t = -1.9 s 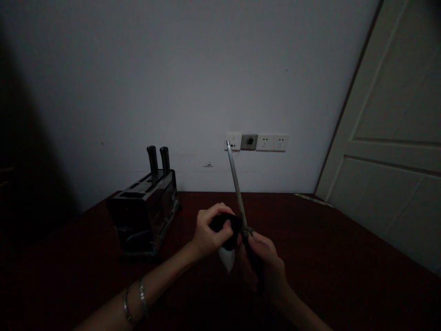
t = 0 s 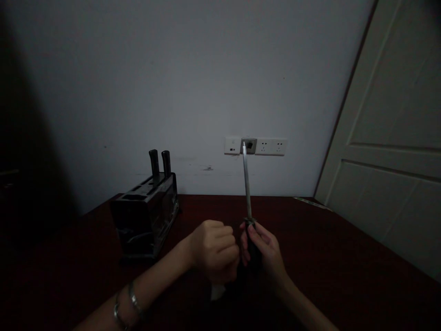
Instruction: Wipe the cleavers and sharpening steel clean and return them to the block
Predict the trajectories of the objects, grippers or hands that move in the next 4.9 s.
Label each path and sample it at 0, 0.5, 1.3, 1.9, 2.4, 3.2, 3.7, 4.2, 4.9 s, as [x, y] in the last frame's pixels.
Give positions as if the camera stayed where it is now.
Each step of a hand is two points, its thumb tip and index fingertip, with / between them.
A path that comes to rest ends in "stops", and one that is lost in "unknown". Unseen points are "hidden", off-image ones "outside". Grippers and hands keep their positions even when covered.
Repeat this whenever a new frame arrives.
sharpening steel with black handle: [249, 210] [245, 212] [235, 222] [220, 185] [162, 75] [145, 124] [147, 129] [142, 134] [144, 137]
left hand: [237, 255]/[230, 257] [237, 277]/[246, 273] [235, 294]/[246, 281] [218, 206]/[240, 192] [153, 14]/[154, 8] [148, 74]/[145, 77] [150, 82]/[146, 84] [145, 90]/[140, 90] [146, 94]/[142, 94]
right hand: [247, 226]/[243, 229] [244, 226]/[238, 230] [235, 238]/[226, 243] [244, 250]/[236, 275] [248, 238]/[247, 254] [247, 242]/[246, 254] stops

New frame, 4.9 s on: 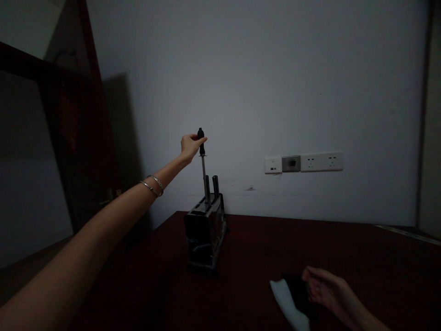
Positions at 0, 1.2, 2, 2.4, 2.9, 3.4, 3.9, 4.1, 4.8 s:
sharpening steel with black handle: [204, 166] [205, 174] [205, 186] [206, 193] stops
left hand: [206, 139]/[203, 138] [209, 151]/[206, 151] [210, 174]/[206, 173] [211, 183]/[206, 181] [212, 188]/[207, 186] [211, 188]/[206, 186] [211, 189]/[205, 183] stops

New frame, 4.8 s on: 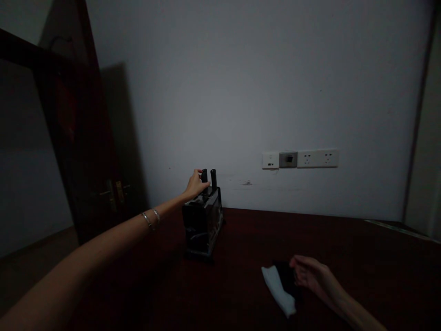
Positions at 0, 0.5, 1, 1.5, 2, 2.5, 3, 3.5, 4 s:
black and white cloth: [282, 285] [282, 285] [282, 285] [282, 285] [287, 290] [278, 274] [290, 276] [359, 262] outside
left hand: [209, 183]/[203, 173] [192, 169]/[190, 168] [164, 185]/[167, 182] [233, 209]/[239, 211] [279, 280]/[288, 282] [279, 255]/[282, 255] [291, 240]/[293, 238] [323, 228]/[325, 225] [367, 275]/[382, 273]
right hand: [294, 257]/[292, 267] [294, 258]/[292, 268] [293, 257]/[292, 268] [291, 260]/[291, 271] [294, 260]/[289, 266] [296, 247]/[293, 250] [283, 294]/[282, 263] [396, 278]/[390, 276] outside

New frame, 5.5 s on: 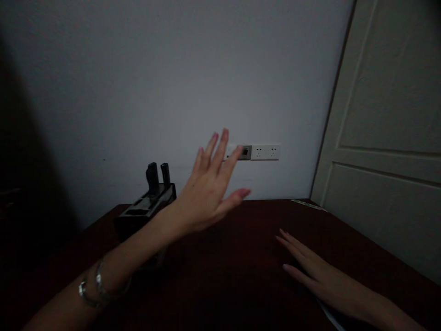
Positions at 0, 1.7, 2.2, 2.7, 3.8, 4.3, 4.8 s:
sharpening steel with black handle: [153, 183] [153, 183] [166, 174] [188, 178] [202, 184] [204, 185] [177, 192]
black knife block: [145, 221] [148, 232] [159, 222] [169, 227] [179, 232] [179, 234] [170, 238]
left hand: [250, 192]/[244, 151] [137, 204]/[148, 210] [149, 194]/[162, 198] [168, 197]/[181, 206] [187, 203]/[200, 212] unknown

